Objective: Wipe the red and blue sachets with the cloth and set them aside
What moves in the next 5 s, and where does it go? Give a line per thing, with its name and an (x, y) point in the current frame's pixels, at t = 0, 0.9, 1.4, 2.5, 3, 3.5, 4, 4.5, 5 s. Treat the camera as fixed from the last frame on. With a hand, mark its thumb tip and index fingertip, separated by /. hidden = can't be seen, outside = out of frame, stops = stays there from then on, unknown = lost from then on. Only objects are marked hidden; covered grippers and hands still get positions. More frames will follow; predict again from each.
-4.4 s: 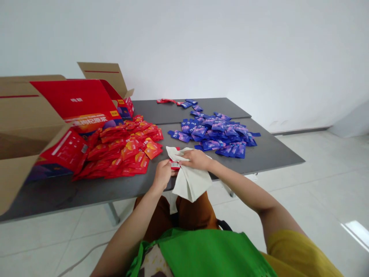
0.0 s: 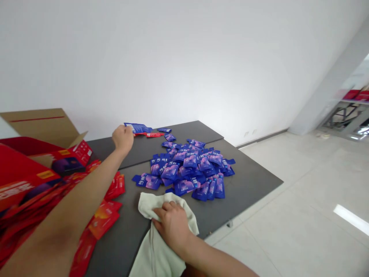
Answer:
white cloth: (161, 240) (152, 242) (165, 236) (173, 238) (172, 246) (174, 243) (169, 245) (178, 232) (144, 258)
blue sachet: (138, 129) (133, 263) (133, 271) (140, 268) (137, 271) (140, 267) (145, 252) (145, 232) (122, 251)
left hand: (128, 128)/(133, 133) (124, 258)/(141, 237) outside/(133, 249) outside/(133, 253) outside/(132, 254) outside/(133, 253) (129, 276)/(135, 252) (152, 240)/(138, 230) (124, 236)/(131, 226)
right hand: (154, 220)/(155, 214) (152, 223)/(147, 213) (159, 217)/(158, 210) (163, 225)/(158, 217) (163, 230)/(156, 221) (165, 225)/(157, 216) (161, 243)/(150, 241) (171, 213)/(164, 202) (126, 241)/(129, 230)

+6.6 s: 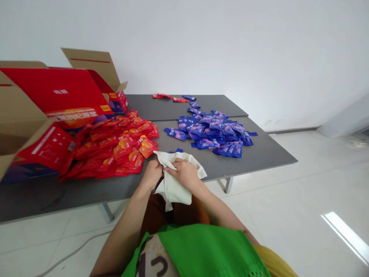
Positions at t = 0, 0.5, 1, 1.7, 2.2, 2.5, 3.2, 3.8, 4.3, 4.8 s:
white cloth: (178, 178) (187, 186) (212, 176) (233, 173) (233, 174) (232, 174) (220, 168) (207, 149) (208, 148) (208, 146)
blue sachet: (171, 155) (171, 169) (186, 158) (208, 160) (202, 163) (211, 156) (207, 143) hidden hidden hidden
blue sachet: (194, 105) (194, 105) (194, 105) (194, 105) (194, 105) (194, 105) (194, 105) (194, 105) (192, 101) (182, 104)
left hand: (165, 163)/(169, 161) (174, 168)/(174, 161) (183, 166)/(186, 162) (208, 174)/(211, 165) (197, 174)/(197, 169) (201, 165)/(205, 162) (202, 140)/(198, 145) (195, 101)/(190, 108) (200, 104)/(194, 104) (180, 96)/(179, 97)
right hand: (165, 168)/(171, 170) (179, 166)/(185, 167) (212, 161)/(213, 165) (237, 162)/(239, 170) (237, 162)/(239, 171) (235, 162)/(237, 171) (224, 153)/(226, 160) (209, 145)/(209, 152) unknown

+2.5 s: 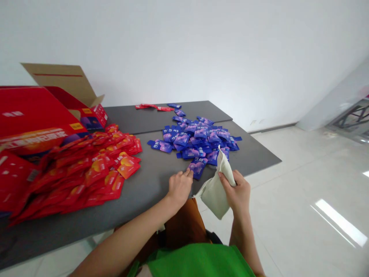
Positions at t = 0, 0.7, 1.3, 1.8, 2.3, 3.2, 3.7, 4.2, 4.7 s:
white cloth: (218, 186) (205, 182) (190, 162) (191, 160) (192, 158) (179, 173) (167, 179) (164, 168) (161, 166)
blue sachet: (197, 167) (191, 154) hidden hidden hidden hidden hidden hidden hidden
blue sachet: (180, 113) (180, 113) (180, 113) (176, 110) (165, 113) (156, 174) (150, 180) (152, 185) (150, 185)
left hand: (187, 178)/(191, 174) (185, 152)/(182, 157) (178, 110)/(174, 117) (184, 112)/(178, 112) (162, 105)/(161, 106) (153, 167)/(152, 158) (170, 197)/(162, 188) (157, 196)/(158, 190) (158, 195)/(161, 197)
right hand: (220, 173)/(223, 182) (207, 166)/(210, 172) (192, 157)/(193, 165) unknown

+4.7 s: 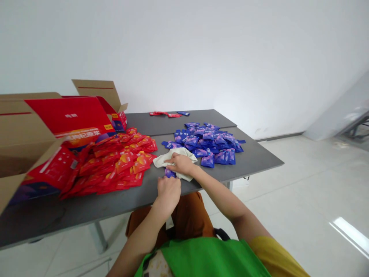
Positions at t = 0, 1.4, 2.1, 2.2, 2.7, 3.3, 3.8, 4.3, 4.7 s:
white cloth: (176, 162) (176, 166) (203, 180) (205, 180) (221, 181) (179, 172) (182, 178) (187, 175) (186, 184)
blue sachet: (170, 173) (169, 176) (180, 161) (180, 161) (172, 159) (168, 175) (170, 181) stops
left hand: (175, 183)/(176, 187) (175, 186)/(177, 189) (170, 174)/(170, 175) (175, 171)/(171, 166) (184, 160)/(181, 156) (173, 178)/(174, 169) (169, 178)/(171, 172) stops
right hand: (168, 168)/(165, 163) (169, 171)/(168, 166) (197, 188)/(195, 186) (200, 189)/(200, 186) (214, 178)/(211, 174) (166, 171)/(164, 167) (170, 177)/(170, 172) (175, 172)/(175, 170) (170, 185)/(170, 181)

